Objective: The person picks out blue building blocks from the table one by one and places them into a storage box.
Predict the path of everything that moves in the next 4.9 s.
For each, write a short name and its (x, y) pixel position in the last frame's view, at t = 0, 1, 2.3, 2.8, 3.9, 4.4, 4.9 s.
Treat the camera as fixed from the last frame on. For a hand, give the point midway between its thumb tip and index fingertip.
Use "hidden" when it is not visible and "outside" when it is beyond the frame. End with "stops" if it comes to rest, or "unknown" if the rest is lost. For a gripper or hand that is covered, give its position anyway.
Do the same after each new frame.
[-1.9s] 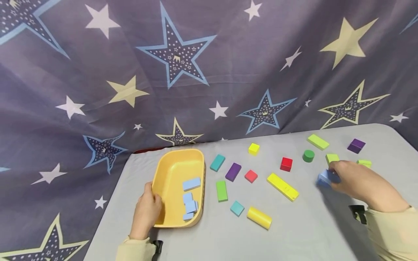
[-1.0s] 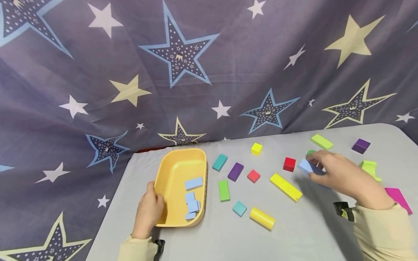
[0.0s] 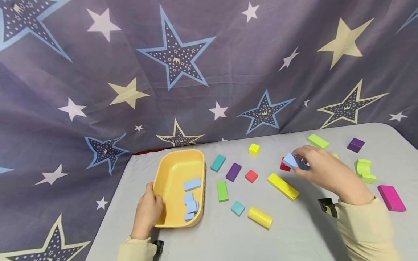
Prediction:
light blue rectangular block: (295, 162) (277, 157) (260, 161) (253, 164) (234, 174) (229, 170) (222, 170)
right hand: (287, 162) (269, 157) (253, 162) (245, 163) (227, 174) (222, 171) (215, 170)

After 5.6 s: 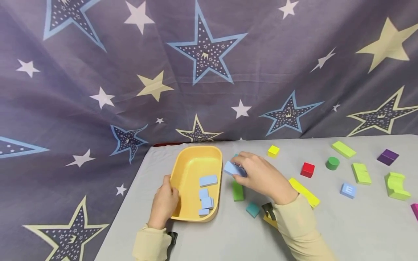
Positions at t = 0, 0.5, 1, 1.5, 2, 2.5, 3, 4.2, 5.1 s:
light blue rectangular block: (234, 170) (230, 172) (225, 175) (221, 179) (215, 182) (212, 188) (208, 194) (206, 201) (204, 201)
right hand: (227, 170) (222, 172) (218, 174) (214, 179) (208, 184) (205, 190) (203, 193) (201, 201) (199, 199)

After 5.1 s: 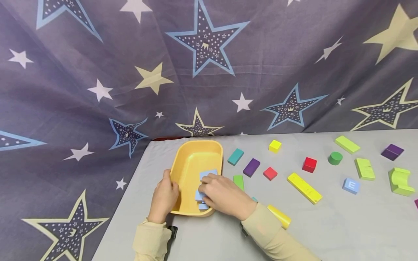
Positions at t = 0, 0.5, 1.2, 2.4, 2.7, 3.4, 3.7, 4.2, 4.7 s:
right hand: (199, 194) (200, 192) (208, 187) (230, 183) (234, 181) (240, 180) (244, 180) (253, 179) (266, 177)

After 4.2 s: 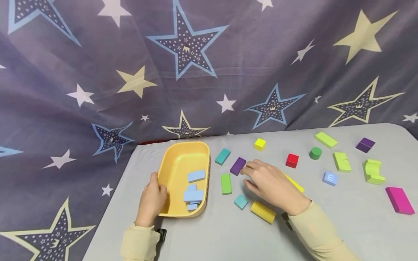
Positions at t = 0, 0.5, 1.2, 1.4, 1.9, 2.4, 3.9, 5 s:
right hand: (238, 178) (250, 175) (261, 172) (263, 171) (267, 170) (276, 172) (295, 173) (313, 174)

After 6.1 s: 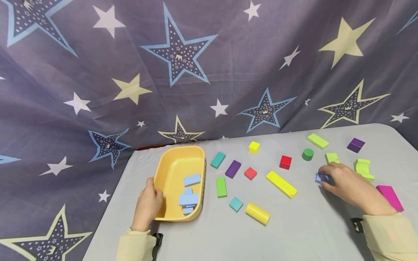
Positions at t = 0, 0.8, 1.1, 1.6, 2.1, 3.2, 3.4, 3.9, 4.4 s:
light blue cube with letter E: (323, 178) (322, 178) (322, 177) (320, 177) (317, 174) (303, 170) (301, 170) (295, 167) (290, 168)
right hand: (313, 178) (317, 179) (317, 179) (314, 178) (311, 175) (297, 172) (295, 172) (290, 170) (286, 169)

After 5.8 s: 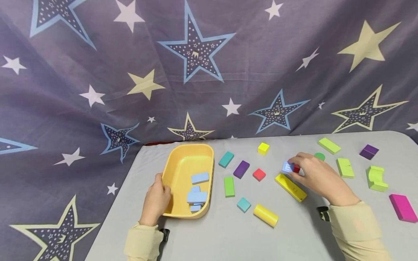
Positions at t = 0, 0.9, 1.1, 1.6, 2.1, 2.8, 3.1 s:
light blue cube with letter E: (288, 167) (274, 162) (270, 160) (262, 159) (253, 159) (244, 159) (239, 159)
right hand: (282, 169) (269, 164) (265, 163) (258, 160) (248, 161) (240, 160) (234, 160)

